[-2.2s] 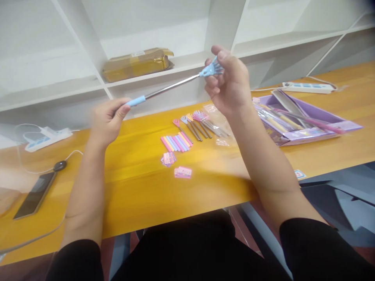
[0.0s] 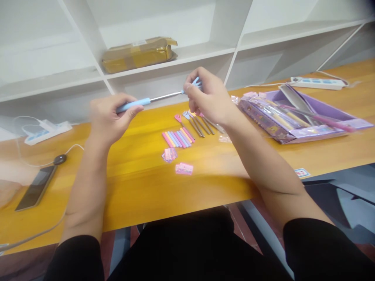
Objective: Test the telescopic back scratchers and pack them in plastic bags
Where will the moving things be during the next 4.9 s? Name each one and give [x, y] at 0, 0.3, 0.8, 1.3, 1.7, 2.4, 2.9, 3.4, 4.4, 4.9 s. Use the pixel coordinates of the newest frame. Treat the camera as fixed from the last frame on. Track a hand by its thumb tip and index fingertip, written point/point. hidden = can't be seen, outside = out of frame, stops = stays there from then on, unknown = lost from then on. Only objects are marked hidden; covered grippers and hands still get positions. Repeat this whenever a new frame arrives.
blue telescopic back scratcher: [158, 98] [157, 99] [157, 101] [151, 103] [148, 110] [145, 120] [159, 87] [157, 69] [161, 77] [162, 82]
left hand: [146, 106]/[138, 108] [147, 107]/[137, 110] [166, 113]/[164, 106] [145, 108]/[132, 115] [146, 116]/[133, 122] [138, 121]/[137, 130] [80, 108]/[81, 113] [62, 94]/[61, 100] [73, 95]/[70, 98] [81, 104]/[75, 104]
right hand: [176, 85]/[187, 90] [172, 86]/[184, 92] [173, 91]/[182, 94] [170, 102]/[171, 93] [177, 106]/[169, 109] [170, 120]/[169, 121] [245, 71]/[248, 73] [265, 49]/[283, 51] [265, 54]/[272, 59] [257, 61]/[264, 65]

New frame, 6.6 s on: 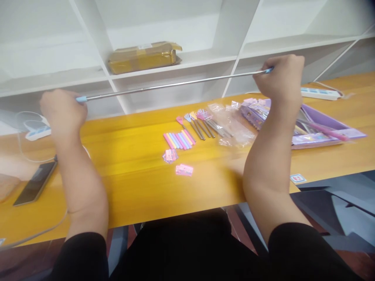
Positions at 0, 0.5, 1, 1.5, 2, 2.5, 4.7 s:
blue telescopic back scratcher: [170, 85] [167, 96] [157, 112] [157, 109] [156, 108] [156, 108] [183, 77]
left hand: [77, 102]/[79, 101] [122, 112]/[126, 112] [140, 119]/[144, 122] [142, 114]/[145, 118] [142, 112]/[145, 114] [142, 109]/[145, 112] [71, 102]/[71, 107]
right hand: [262, 80]/[255, 78] [211, 87]/[205, 86] [181, 109]/[175, 112] [174, 106]/[174, 110] [173, 106]/[174, 111] [170, 107]/[171, 113] [294, 46]/[309, 55]

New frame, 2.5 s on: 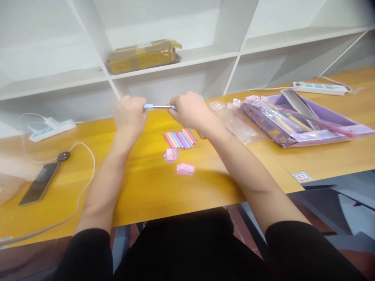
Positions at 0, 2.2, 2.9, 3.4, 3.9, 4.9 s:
blue telescopic back scratcher: [156, 107] [182, 76] [172, 79] [173, 79] [173, 80] [173, 84]
left hand: [142, 109]/[145, 112] [72, 103]/[72, 108] [72, 100]/[75, 102] [72, 101]/[75, 103] [80, 100]/[82, 103] [108, 102]/[112, 103]
right hand: [170, 107]/[171, 112] [298, 40]/[313, 49] [267, 62]/[277, 67] [272, 62]/[281, 68] [265, 66]/[277, 70] [231, 73]/[238, 75]

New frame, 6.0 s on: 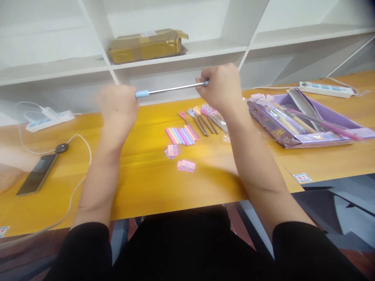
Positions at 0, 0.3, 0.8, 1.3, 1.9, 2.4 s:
blue telescopic back scratcher: [168, 89] [164, 98] [156, 98] [155, 98] [154, 98] [157, 98]
left hand: [130, 98]/[132, 101] [138, 104]/[144, 108] [137, 100]/[141, 106] [137, 100]/[141, 105] [138, 101]/[138, 104] [139, 100]/[142, 106]
right hand: [200, 84]/[205, 86] [183, 92]/[182, 97] [175, 98]/[174, 104] [161, 100]/[172, 105] [167, 101]/[171, 106] [171, 102]/[175, 107]

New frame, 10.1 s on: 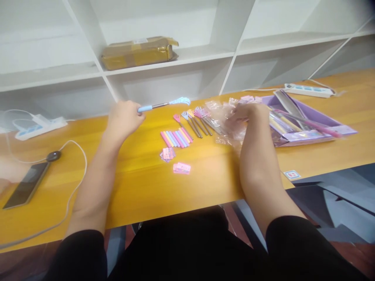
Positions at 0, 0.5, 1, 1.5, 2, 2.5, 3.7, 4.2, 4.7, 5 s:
blue telescopic back scratcher: [155, 106] [152, 87] [171, 95] [162, 76] [207, 53] [186, 98] [184, 101] [176, 102] [168, 109] [159, 100]
clear plastic bag: hidden [235, 117] [145, 31] [162, 99] [106, 52] [62, 46] [73, 52] [78, 57] [87, 62] [85, 64]
left hand: [140, 116]/[138, 121] [144, 105]/[146, 99] [168, 119]/[168, 122] [162, 106]/[160, 113] [159, 99]/[157, 106] [127, 71]/[127, 86] [145, 82]/[145, 90] [160, 91]/[160, 100] [170, 107]/[166, 107] [159, 95]/[155, 95]

